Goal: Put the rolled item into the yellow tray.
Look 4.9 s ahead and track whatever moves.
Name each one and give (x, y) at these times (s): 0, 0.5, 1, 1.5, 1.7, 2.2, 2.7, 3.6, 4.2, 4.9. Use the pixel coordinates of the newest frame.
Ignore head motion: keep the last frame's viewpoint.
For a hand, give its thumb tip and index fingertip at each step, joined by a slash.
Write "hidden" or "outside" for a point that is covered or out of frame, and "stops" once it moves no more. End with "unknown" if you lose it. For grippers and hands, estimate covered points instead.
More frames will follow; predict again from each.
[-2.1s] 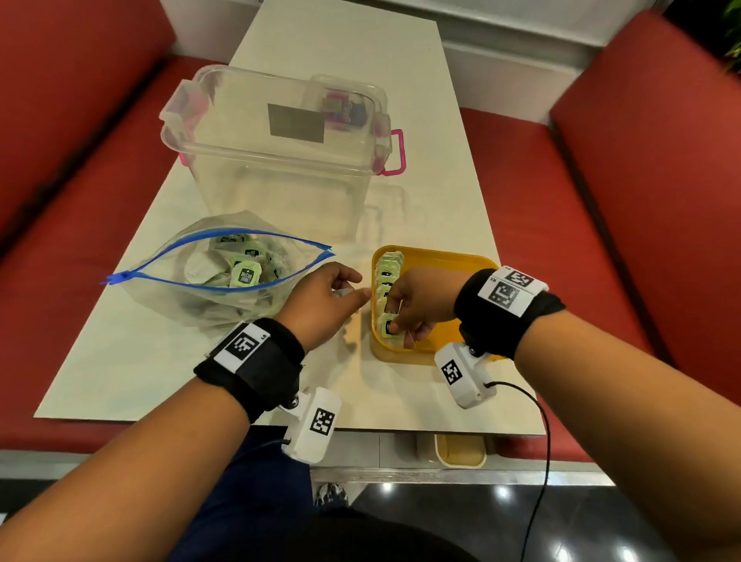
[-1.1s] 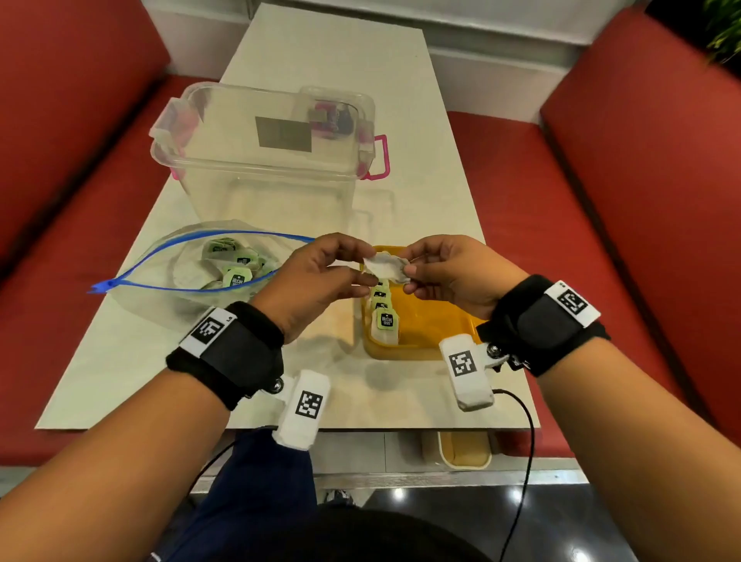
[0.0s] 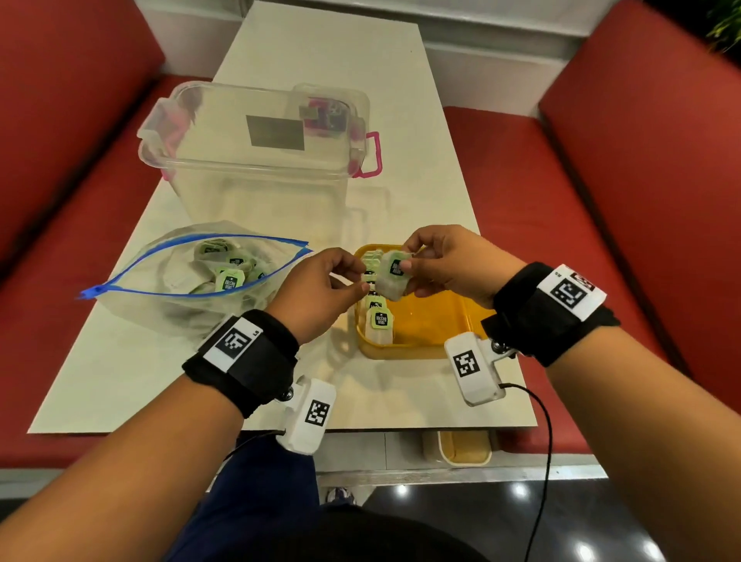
clear zip bag with blue seal: (195, 278) (195, 278) (195, 278) (195, 278) (195, 278) (195, 278) (223, 281) (229, 282) (216, 275) (216, 275)
rolled tea bag with green tag: (393, 275) (380, 325) stops
rolled tea bag with green tag: hidden hidden hidden hidden hidden hidden hidden hidden (335, 221) (413, 236)
rolled tea bag with green tag: hidden hidden hidden hidden hidden hidden hidden hidden (308, 243) (394, 250)
left hand: (369, 282)/(364, 270) (363, 298)/(352, 285) (362, 299)/(354, 288) (364, 293)/(350, 285) (355, 274)/(347, 275) (189, 255)/(206, 258) (169, 288)/(195, 217) (170, 285)/(193, 217) (277, 168)/(336, 204) (415, 254)/(411, 251)
right hand: (400, 265)/(403, 262) (378, 324)/(383, 310) (380, 324)/(383, 319) (380, 309)/(387, 310) (378, 273)/(381, 267) (219, 268)/(211, 270) (234, 283)/(226, 277) (239, 277)/(237, 277) (323, 255)/(320, 239) (424, 223)/(428, 221)

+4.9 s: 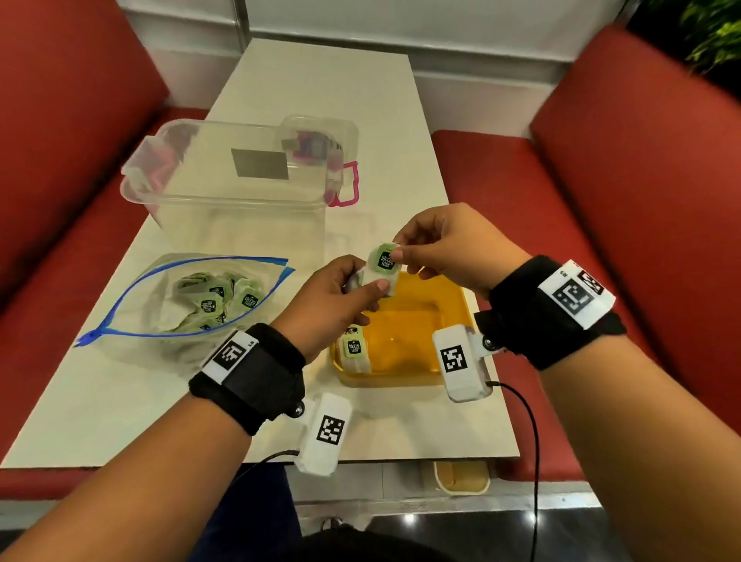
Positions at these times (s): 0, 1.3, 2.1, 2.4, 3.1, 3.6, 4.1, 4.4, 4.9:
rolled tea bag with green tag: (383, 264) (371, 293) (371, 293) hidden hidden hidden hidden hidden hidden
rolled tea bag with green tag: (360, 280) (327, 297) (378, 299) (373, 303) (364, 304) stops
left hand: (384, 282)/(382, 280) (329, 297)/(336, 300) (332, 318)/(329, 303) (332, 320)/(331, 307) (333, 311)/(329, 315) (161, 302)/(170, 272) (156, 320)/(176, 258) (155, 319)/(170, 255) (157, 250)/(198, 237)
right hand: (392, 252)/(397, 250) (389, 275)/(392, 272) (386, 285)/(382, 284) (383, 281)/(380, 285) (347, 262)/(359, 261) (223, 293)/(204, 299) (229, 309)/(236, 299) (224, 300)/(231, 296) (232, 284)/(228, 280)

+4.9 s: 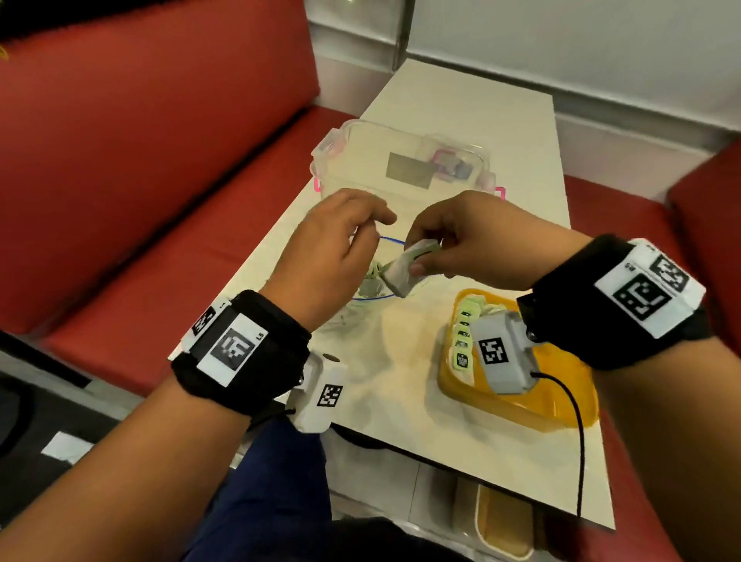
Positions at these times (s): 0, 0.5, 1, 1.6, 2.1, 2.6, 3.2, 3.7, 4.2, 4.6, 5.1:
clear zip bag with blue seal: (368, 287) (368, 287) (368, 287) (368, 287) (368, 287) (368, 287) (368, 287) (368, 287) (368, 287) (365, 277) (362, 266)
rolled tea bag with green tag: (410, 265) (508, 289) (501, 279) (505, 312) (492, 329) (497, 320) (497, 320) hidden hidden hidden hidden
rolled tea bag with green tag: (398, 273) (487, 278) (481, 260) (472, 283) (470, 301) (473, 300) (497, 340) (488, 334) (490, 334) stops
left hand: (366, 223)/(393, 221) (491, 293)/(503, 286) (465, 282)/(491, 277) (457, 298)/(482, 299) (462, 307)/(463, 275) (464, 307)/(464, 276) (454, 327)/(452, 318) (458, 328)/(450, 319) (385, 245)/(387, 250) (326, 258)/(359, 221) (329, 258)/(363, 219)
right hand: (411, 267)/(409, 263) (506, 286)/(518, 268) (522, 274)/(517, 271) (523, 309)/(520, 306) (507, 319)/(505, 320) (485, 295)/(487, 294) (513, 327)/(508, 327) (503, 315)/(507, 314) (408, 262)/(397, 265) (370, 286)/(372, 289) (354, 264)/(360, 260)

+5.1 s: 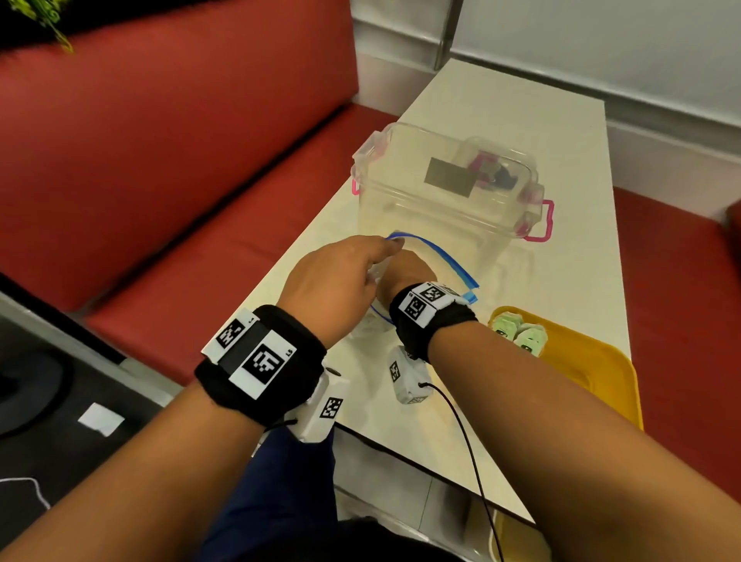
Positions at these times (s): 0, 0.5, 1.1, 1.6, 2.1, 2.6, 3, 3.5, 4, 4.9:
clear zip bag with blue seal: (399, 278) (397, 294) (391, 290) stops
rolled tea bag with green tag: hidden (420, 263) (557, 318) (606, 323) (562, 351) (525, 363) (539, 372) (539, 372) hidden hidden
rolled tea bag with green tag: hidden hidden hidden (542, 301) (502, 317) (489, 332) (508, 337) (538, 363) (521, 377) (525, 372)
rolled tea bag with green tag: hidden hidden hidden hidden hidden hidden (492, 320) (488, 322) (491, 329) (540, 394)
left hand: (366, 267)/(404, 230) (375, 254)/(396, 238) (572, 343)/(561, 312) (567, 314)/(565, 304) (525, 335)/(514, 322) (489, 329)/(501, 331) (511, 337)/(506, 325) (489, 317)/(491, 324) (491, 322)/(504, 330) (486, 355)/(481, 332)
right hand: (388, 272)/(393, 267) (432, 262)/(437, 274) (568, 311)/(569, 318) (620, 313)/(612, 318) (567, 343)/(564, 342) (544, 355)/(538, 352) (524, 321)/(531, 327) (555, 357)/(553, 353) (534, 361)/(534, 359) (546, 376)/(544, 371)

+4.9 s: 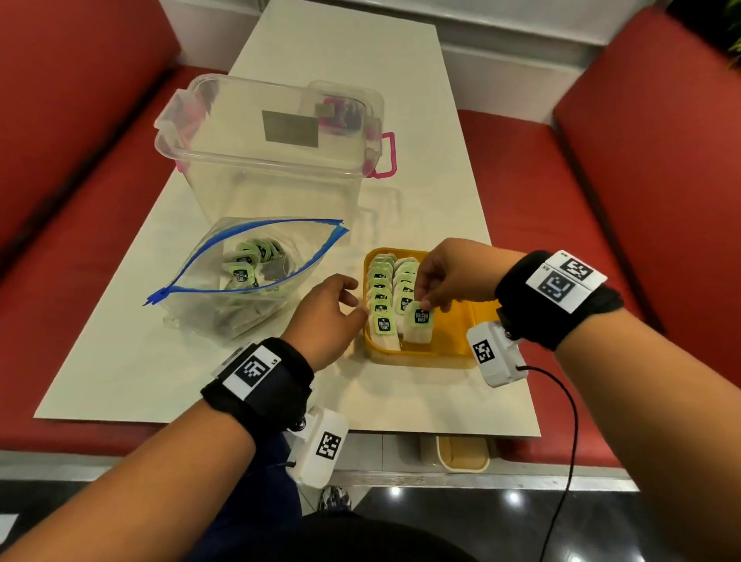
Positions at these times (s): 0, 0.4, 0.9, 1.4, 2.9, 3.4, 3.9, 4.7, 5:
clear zip bag with blue seal: (243, 273) (243, 273) (243, 273) (258, 277) (266, 273) (229, 265) stops
rolled tea bag with green tag: hidden hidden hidden hidden hidden hidden hidden (382, 246) (371, 263)
rolled tea bag with green tag: hidden hidden hidden hidden hidden (348, 284) (383, 315) (359, 369) (351, 387)
bunch of green-tagged tea bags: hidden hidden hidden hidden (264, 238) (341, 202) (387, 250) (356, 242) (347, 245)
left hand: (366, 302)/(358, 282) (364, 306)/(364, 289) (348, 260)/(355, 249) (216, 268)/(218, 222) (201, 282)/(209, 221) (241, 153)/(314, 178) (400, 251)/(414, 248) (381, 247)/(384, 241) (365, 235)/(379, 236)
right hand: (421, 304)/(420, 300) (413, 305)/(410, 302) (369, 265)/(370, 262) (291, 277)/(290, 284) (280, 244)/(295, 248) (349, 214)/(357, 212) (390, 258)/(403, 259) (383, 259)/(398, 255) (385, 259)/(390, 251)

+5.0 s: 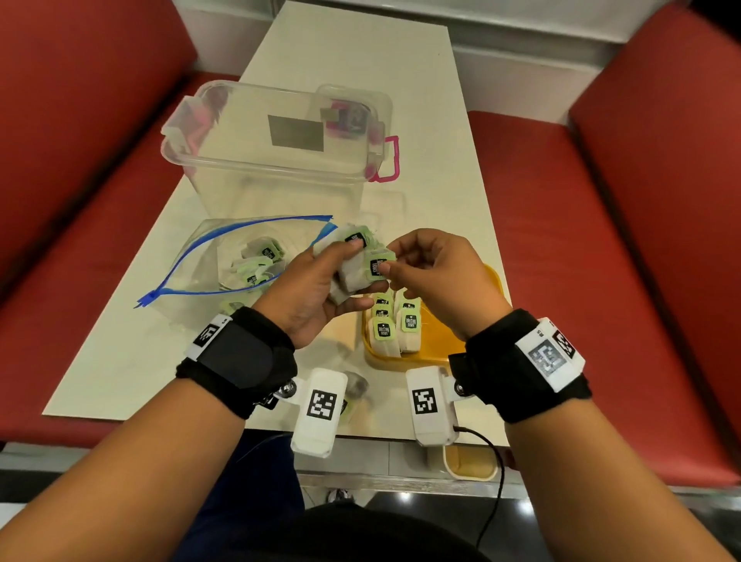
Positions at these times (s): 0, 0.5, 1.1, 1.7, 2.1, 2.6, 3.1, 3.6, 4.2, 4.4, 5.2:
rolled tea bag with green tag: (368, 269) (383, 257) (362, 247) (357, 239) (348, 262) (368, 234) (385, 260) (385, 255) (418, 326) (417, 339) hidden
bunch of green-tagged tea bags: (344, 250) (341, 267) (335, 253) (325, 251) (308, 240) (330, 275) (352, 282) (362, 278) (343, 307) (342, 311) (321, 328)
left hand: (362, 241)/(376, 241) (351, 246)/(348, 231) (348, 240)/(351, 234) (332, 226)/(341, 221) (316, 218)/(315, 220) (331, 233)/(346, 236) (382, 249)/(378, 252) (407, 274)/(399, 258) (375, 272)/(369, 275) (370, 272)/(368, 278) (342, 291)/(348, 291)
right hand: (382, 265)/(388, 256) (398, 250)/(403, 247) (362, 261)/(372, 259) (366, 254)/(363, 257) (361, 267)/(361, 272) (378, 249)/(385, 246) (386, 239)/(384, 232) (375, 235)/(376, 230) (427, 308)/(427, 305) (421, 325)/(424, 322) (373, 345)/(367, 342)

